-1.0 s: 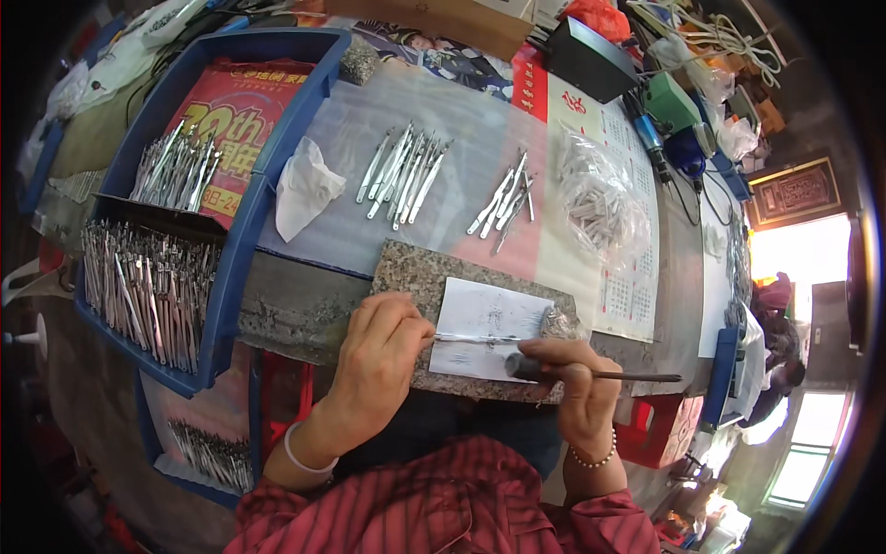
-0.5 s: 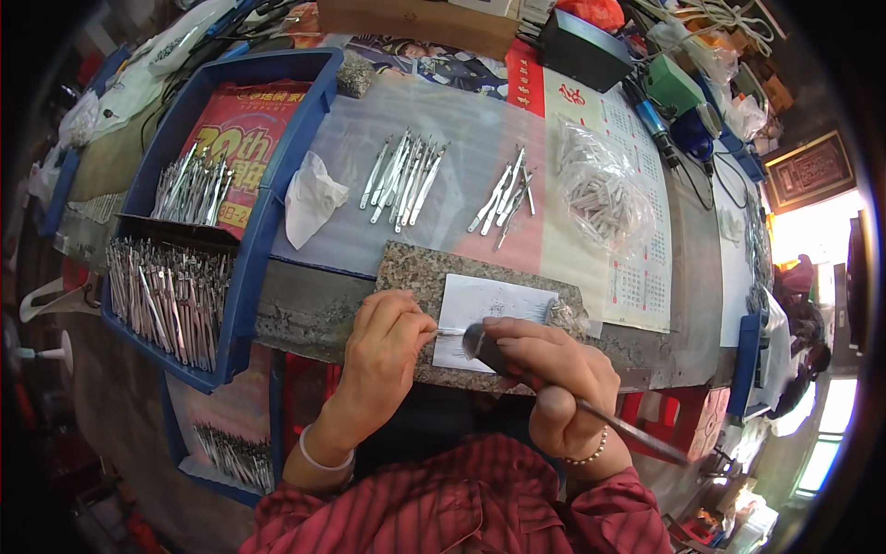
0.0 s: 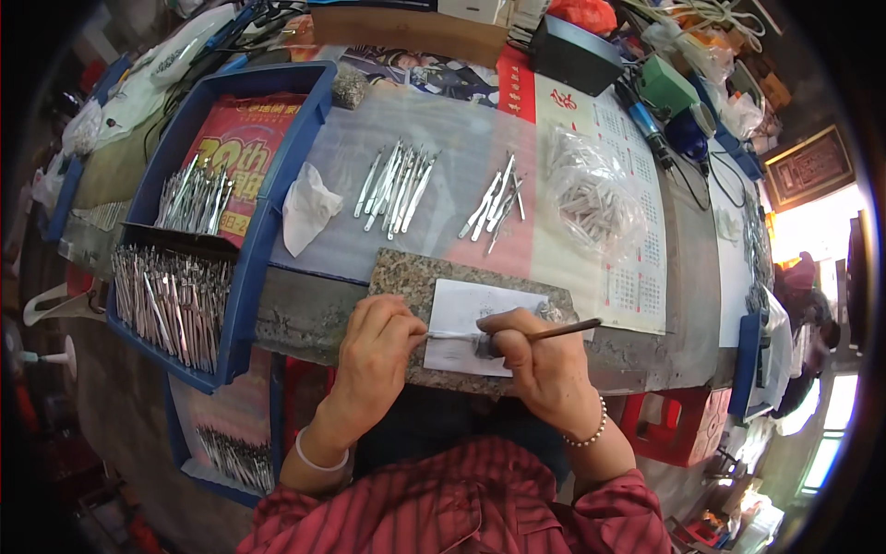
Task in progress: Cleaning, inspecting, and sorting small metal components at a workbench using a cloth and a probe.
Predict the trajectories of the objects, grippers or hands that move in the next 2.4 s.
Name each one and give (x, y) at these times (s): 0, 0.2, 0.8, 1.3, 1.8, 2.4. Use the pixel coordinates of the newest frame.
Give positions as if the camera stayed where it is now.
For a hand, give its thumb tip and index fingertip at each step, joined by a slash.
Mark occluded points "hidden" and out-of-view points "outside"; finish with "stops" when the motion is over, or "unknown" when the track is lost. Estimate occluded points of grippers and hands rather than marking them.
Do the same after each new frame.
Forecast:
small hammer with thin dark handle: (543, 334) (606, 356) (541, 382) (530, 400) (628, 347) (630, 207)
slim silver metal component: (462, 337) (469, 331) (377, 165) hidden hidden hidden
slim silver metal component: hidden hidden hidden (484, 195) (463, 175) (472, 416)
left hand: (416, 336)/(419, 328) (416, 332)/(418, 324) (349, 180)/(345, 181) (467, 196)/(460, 191) (460, 194)/(454, 201) (472, 416)/(482, 404)
right hand: (498, 338)/(498, 335) (569, 349)/(543, 359) (514, 396)/(515, 392) (508, 408)/(512, 397) (593, 354)/(590, 349) (615, 241)/(621, 240)

